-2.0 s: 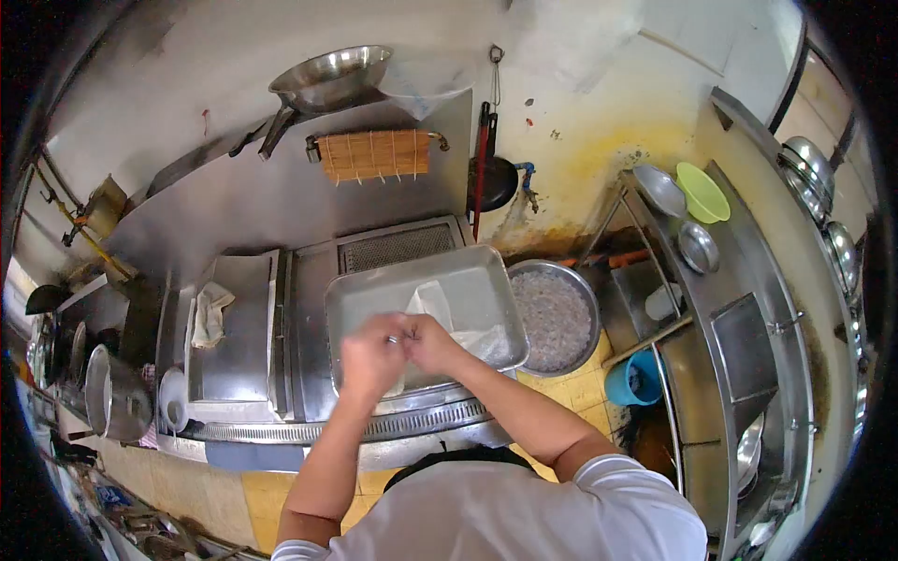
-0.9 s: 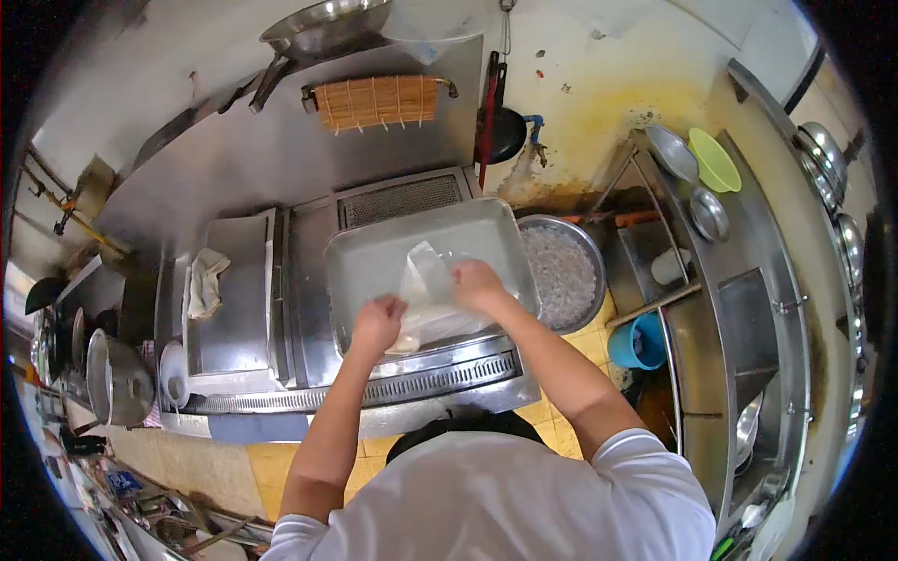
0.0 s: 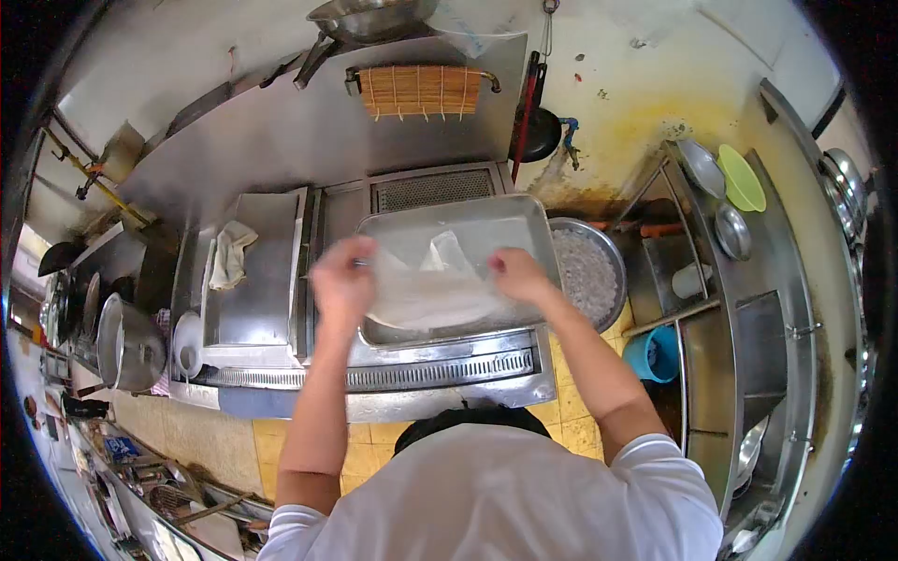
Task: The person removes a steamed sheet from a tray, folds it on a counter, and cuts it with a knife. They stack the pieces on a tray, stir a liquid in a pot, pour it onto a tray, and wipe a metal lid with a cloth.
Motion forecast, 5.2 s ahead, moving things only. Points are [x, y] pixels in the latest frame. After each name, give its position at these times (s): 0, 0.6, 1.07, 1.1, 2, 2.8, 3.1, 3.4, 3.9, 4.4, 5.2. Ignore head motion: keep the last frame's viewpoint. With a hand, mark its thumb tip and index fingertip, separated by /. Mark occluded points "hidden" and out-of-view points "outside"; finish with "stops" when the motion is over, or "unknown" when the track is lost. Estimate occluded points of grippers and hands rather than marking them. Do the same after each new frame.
thin white cloth: [432, 292] [437, 290] [458, 298] [458, 298] [413, 291] [414, 281] [446, 309] [426, 305] [443, 296] [444, 298] [446, 305]
left hand: [355, 266]/[368, 243] [320, 279]/[313, 283] [471, 222]/[473, 204] [468, 216]/[472, 199] [338, 257]/[342, 247] [328, 250]/[333, 229] [425, 272]/[435, 258] [344, 285]/[333, 283] [448, 209]/[454, 195] [424, 221]/[438, 203] [417, 265]/[422, 263]
right hand: [497, 272]/[489, 263] [551, 252]/[547, 248] [472, 218]/[452, 192] [466, 222]/[444, 195] [492, 285]/[493, 283] [493, 275]/[489, 275] [443, 271]/[434, 268] [504, 270]/[503, 270] [443, 229]/[436, 231] [442, 236]/[428, 223] [460, 262]/[458, 256]

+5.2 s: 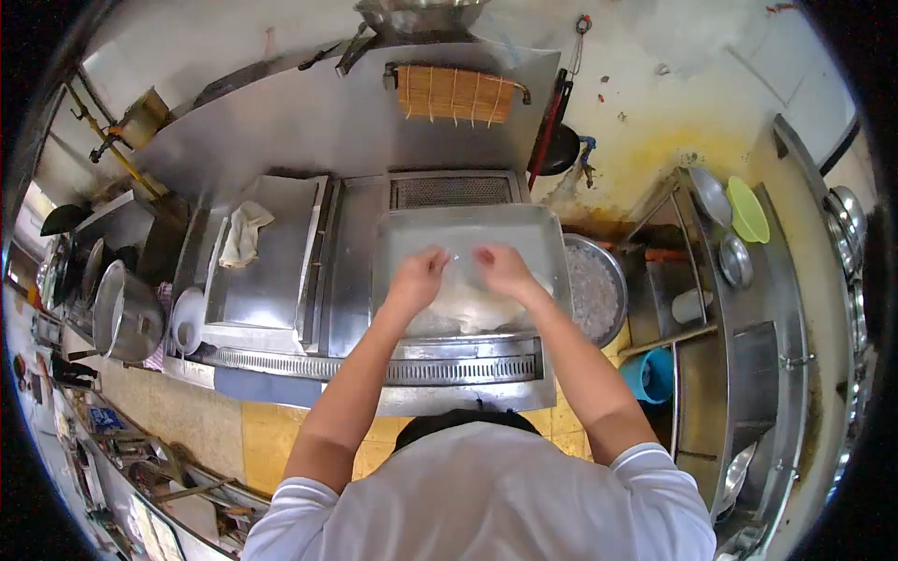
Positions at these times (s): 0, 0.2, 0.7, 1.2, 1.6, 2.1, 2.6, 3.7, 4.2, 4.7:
thin white cloth: [463, 302] [455, 275] [444, 277] [434, 277] [436, 287] [474, 292] [484, 240] [478, 253] [468, 269] [468, 269]
left hand: [439, 260]/[443, 259] [419, 212]/[426, 195] [411, 230]/[418, 216] [363, 240]/[375, 224] [394, 246]/[403, 230] [464, 265]/[462, 274] [323, 245]/[324, 242] [410, 289]/[409, 287] [416, 353]/[414, 347] [351, 453]/[348, 458]
right hand: [481, 261]/[478, 256] [477, 256]/[471, 256] [472, 263]/[464, 260] [493, 271]/[488, 270] [469, 280]/[460, 274] [482, 242]/[486, 245] [651, 175]/[646, 176] [535, 298]/[539, 293] [471, 345]/[477, 337] [386, 400]/[376, 381]

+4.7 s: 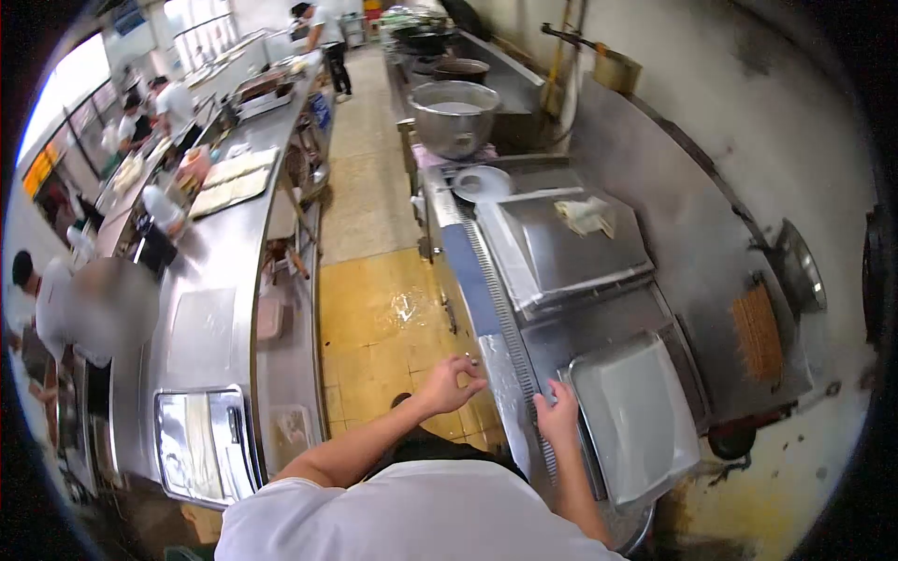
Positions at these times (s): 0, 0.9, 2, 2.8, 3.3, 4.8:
left hand: [482, 383]/[472, 380] [106, 260]/[157, 264] [245, 291]/[246, 302] [163, 362]/[162, 368] stops
right hand: [538, 397]/[549, 383] [311, 277]/[316, 262] [240, 249]/[235, 247] [183, 297]/[180, 295] stops

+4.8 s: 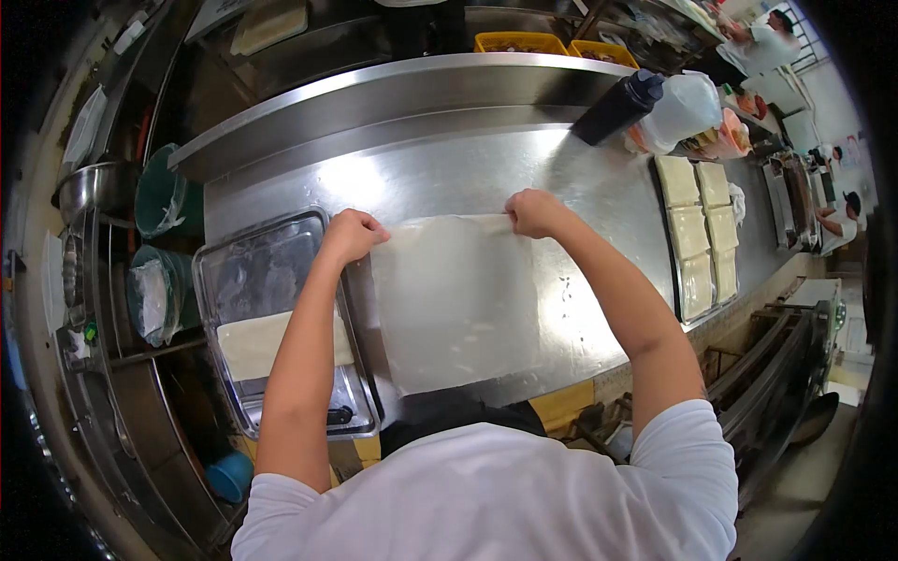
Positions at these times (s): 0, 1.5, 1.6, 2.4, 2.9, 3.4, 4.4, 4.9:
steamed rice sheet: [456, 302] hidden [465, 326] [455, 325] [460, 328] [462, 325] [473, 385] [465, 388]
left hand: [385, 236]/[376, 234] [365, 327]/[362, 320] [371, 311]/[367, 303] [392, 297]/[384, 295] [394, 289]/[389, 288] [394, 307]/[384, 300] [399, 425]/[393, 413] [378, 395]/[372, 385]

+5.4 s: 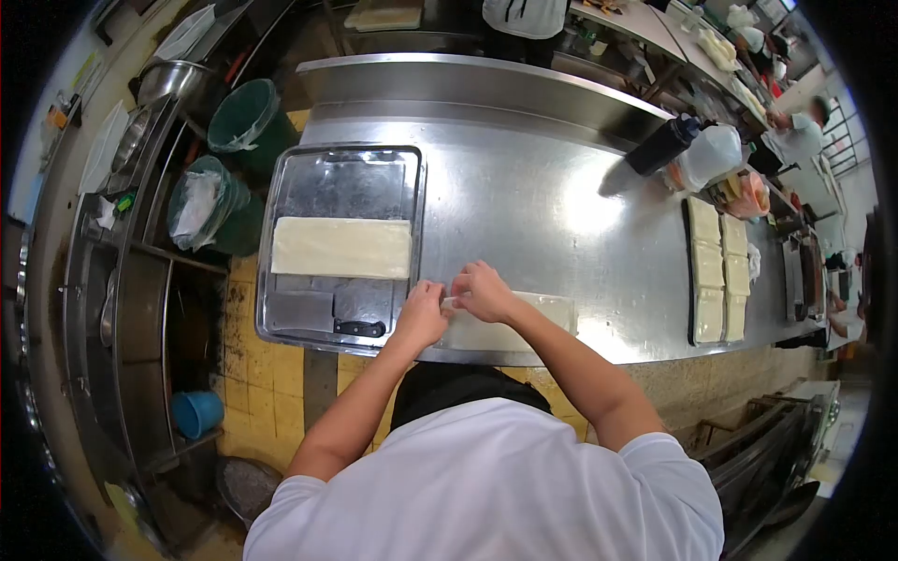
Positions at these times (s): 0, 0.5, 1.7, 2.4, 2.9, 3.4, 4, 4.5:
steamed rice sheet: [505, 323] [512, 322] [591, 330] [335, 260] [334, 242] [333, 243] [331, 242] [339, 245]
left hand: [445, 305]/[442, 292] [459, 302]/[447, 304] [639, 300]/[615, 306] [272, 236]/[274, 240] [272, 217]/[274, 219] [272, 220]/[275, 222] [271, 216]/[273, 218] [277, 221]/[278, 221]
right hand: [457, 303]/[459, 295] [540, 340]/[542, 328] [612, 360]/[598, 335] [397, 255]/[391, 246] [386, 231]/[383, 223] [383, 233]/[379, 230] [380, 229]/[376, 225] [386, 235]/[383, 230]

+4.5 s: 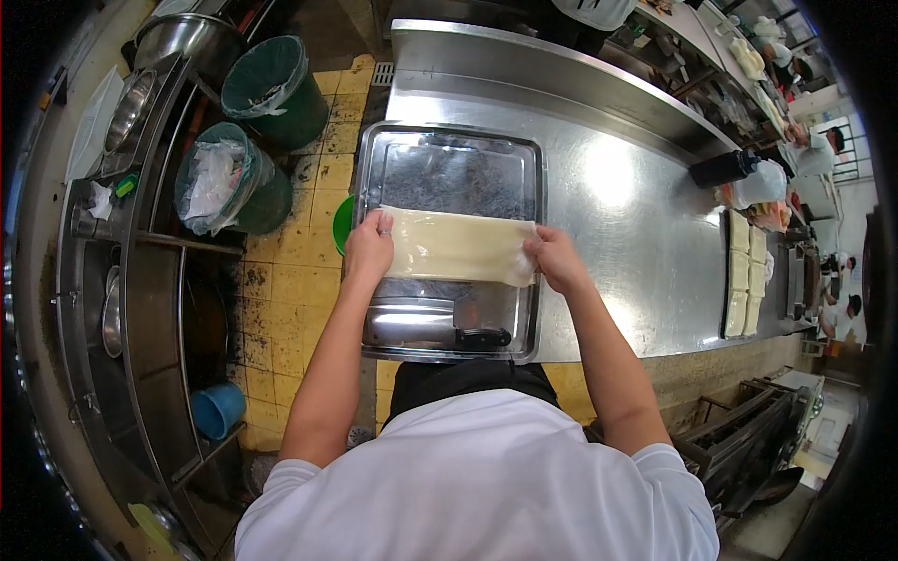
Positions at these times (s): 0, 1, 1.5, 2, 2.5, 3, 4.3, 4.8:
black-handled cleaver: [442, 327] [442, 327] [442, 325] [441, 334] [466, 266] [459, 260] stops
left hand: [387, 218]/[382, 216] [390, 290]/[385, 269] [429, 335]/[422, 318] [415, 312]/[406, 286] [350, 233]/[342, 208] [345, 230]/[338, 208] [359, 209]/[355, 192] [433, 183]/[433, 173]
right hand: [524, 242]/[516, 235] [504, 305]/[505, 290] [475, 345]/[470, 331] [464, 364]/[468, 347] [472, 296]/[457, 320] [465, 288]/[448, 313] stops

